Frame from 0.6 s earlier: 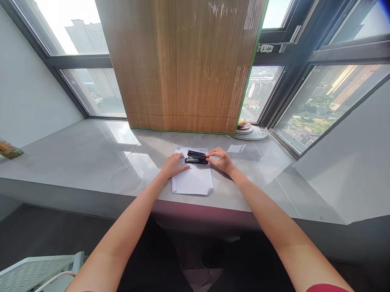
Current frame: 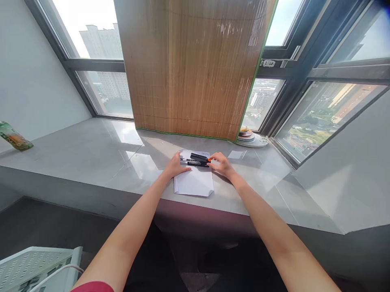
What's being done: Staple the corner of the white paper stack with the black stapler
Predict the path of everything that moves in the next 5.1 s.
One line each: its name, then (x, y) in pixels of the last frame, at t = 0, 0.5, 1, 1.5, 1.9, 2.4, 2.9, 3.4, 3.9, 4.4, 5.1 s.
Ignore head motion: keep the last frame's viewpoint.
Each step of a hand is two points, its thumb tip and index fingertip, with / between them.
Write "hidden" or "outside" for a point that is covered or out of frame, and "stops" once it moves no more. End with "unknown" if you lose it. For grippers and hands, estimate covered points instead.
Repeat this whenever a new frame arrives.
black stapler with orange button: (199, 160) (198, 159) (188, 159) (198, 156) (195, 161) (194, 162) (197, 162) (197, 162) (197, 162) (196, 162) (204, 155)
left hand: (191, 169)/(182, 152) (183, 156)/(179, 146) (178, 154)/(181, 155) (175, 151)/(176, 150) (185, 157)/(183, 157) (189, 163)/(183, 163) (186, 156)/(183, 165) (174, 144)/(173, 148) (168, 145)/(169, 146) (181, 141)/(181, 138) (193, 146)/(193, 145)
right hand: (208, 163)/(207, 160) (199, 163)/(200, 161) (194, 163)/(187, 163) (198, 160)/(198, 155) (194, 164)/(196, 157) (190, 166)/(189, 166) (223, 145)/(222, 146) (235, 149)/(234, 150) (233, 152)/(230, 151) (200, 157)/(197, 152) (203, 156)/(203, 152)

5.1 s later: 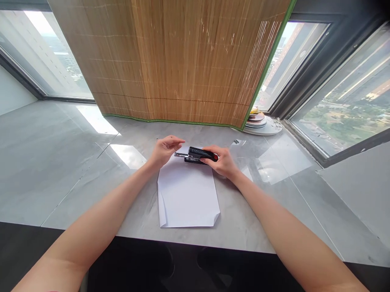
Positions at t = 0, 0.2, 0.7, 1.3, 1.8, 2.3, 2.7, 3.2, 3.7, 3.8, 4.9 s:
left hand: (185, 146)/(184, 142) (187, 152)/(189, 148) (187, 152)/(186, 154) (185, 159)/(186, 157) (185, 159)/(185, 157) (181, 157)/(181, 156) (181, 150)/(179, 149) (184, 156)/(182, 155) (183, 158)/(183, 156) (182, 158)/(183, 156) (188, 161)/(184, 151)

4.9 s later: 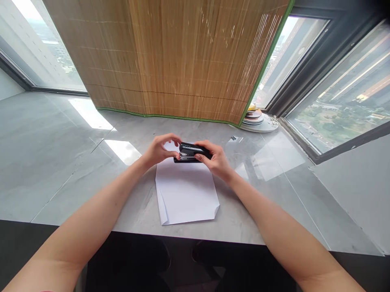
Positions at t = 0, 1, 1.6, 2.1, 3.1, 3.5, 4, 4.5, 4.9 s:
black stapler with orange button: (193, 152) (212, 144) (208, 147) (207, 147) (208, 148) (211, 147) (204, 147) (201, 148) (201, 148)
white paper stack: (186, 183) (180, 194) (176, 197) (178, 195) (177, 198) (182, 192) stops
left hand: (185, 156)/(180, 146) (178, 148)/(178, 146) stops
right hand: (194, 155)/(192, 148) (214, 143)/(211, 136) (210, 146)/(203, 139) (208, 146)/(201, 140) (208, 147)/(202, 141) (211, 148)/(204, 142) (205, 147)/(198, 141) (204, 147)/(196, 142) (204, 148)/(196, 143)

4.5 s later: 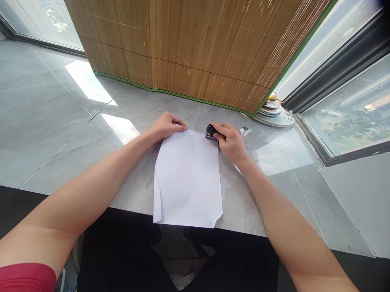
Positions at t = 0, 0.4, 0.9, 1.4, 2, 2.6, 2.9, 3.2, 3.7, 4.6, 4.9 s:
black stapler with orange button: (212, 132) (211, 132) (211, 132) (210, 133) (222, 128) (226, 129) (224, 124) (197, 139) (201, 141) (244, 149) (244, 149)
white paper stack: (188, 177) (187, 177) (187, 177) (186, 177) (188, 177) (192, 175) (191, 175) (192, 175) (234, 175) stops
left hand: (188, 129)/(186, 130) (188, 129)/(186, 130) (188, 129)/(186, 130) (187, 129)/(186, 130) (187, 130)/(187, 131) (186, 132)/(186, 132) (186, 132)/(186, 132) (186, 131)/(186, 132) (176, 115)/(178, 122) stops
right hand: (216, 132)/(207, 125) (215, 133)/(206, 126) (215, 133)/(206, 127) (213, 133)/(204, 130) (228, 127)/(220, 120) (229, 133)/(227, 119) (227, 129)/(225, 115) (200, 142)/(196, 131) (206, 148)/(202, 143) (274, 122)/(269, 130) (269, 129)/(268, 138)

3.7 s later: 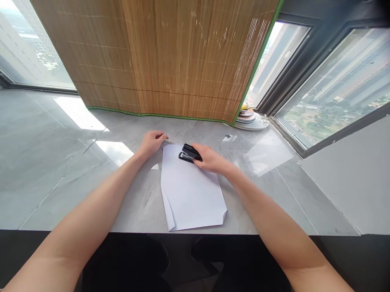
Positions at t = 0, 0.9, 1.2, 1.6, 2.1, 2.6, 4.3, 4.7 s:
black stapler with orange button: (191, 154) (231, 155) stops
left hand: (165, 135)/(168, 140) (165, 136)/(167, 142) (165, 135)/(166, 141) (165, 136)/(167, 141) (165, 135)/(166, 141) (136, 122)/(136, 129) (110, 118)/(112, 127) (111, 117)/(113, 126)
right hand: (195, 160)/(191, 156) (249, 129)/(247, 136) (248, 135)/(249, 142) (247, 135)/(248, 142) (244, 134)/(243, 138) (225, 141)/(221, 139) unknown

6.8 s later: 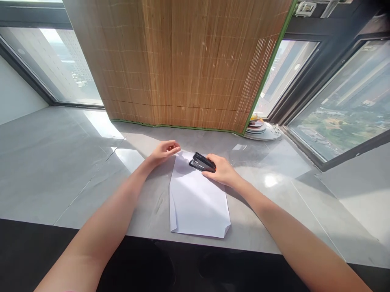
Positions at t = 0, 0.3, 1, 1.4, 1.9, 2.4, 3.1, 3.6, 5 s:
black stapler with orange button: (203, 163) (204, 162) (204, 163) (204, 162) (204, 163) (204, 163) (205, 162) (200, 154) (202, 164)
left hand: (183, 150)/(180, 151) (188, 172)/(192, 161) (189, 170)/(191, 160) (188, 170)/(191, 160) (188, 171)/(191, 161) (188, 170)/(191, 160) (188, 171)/(191, 160) (179, 135)/(190, 150) (191, 162)/(191, 148)
right hand: (203, 174)/(205, 166) (207, 166)/(204, 161) (220, 166)/(208, 156) (219, 165)/(210, 155) (219, 165)/(212, 155) (217, 164)/(211, 157) (207, 167)/(203, 160) (208, 164)/(202, 160) (204, 165)/(200, 157)

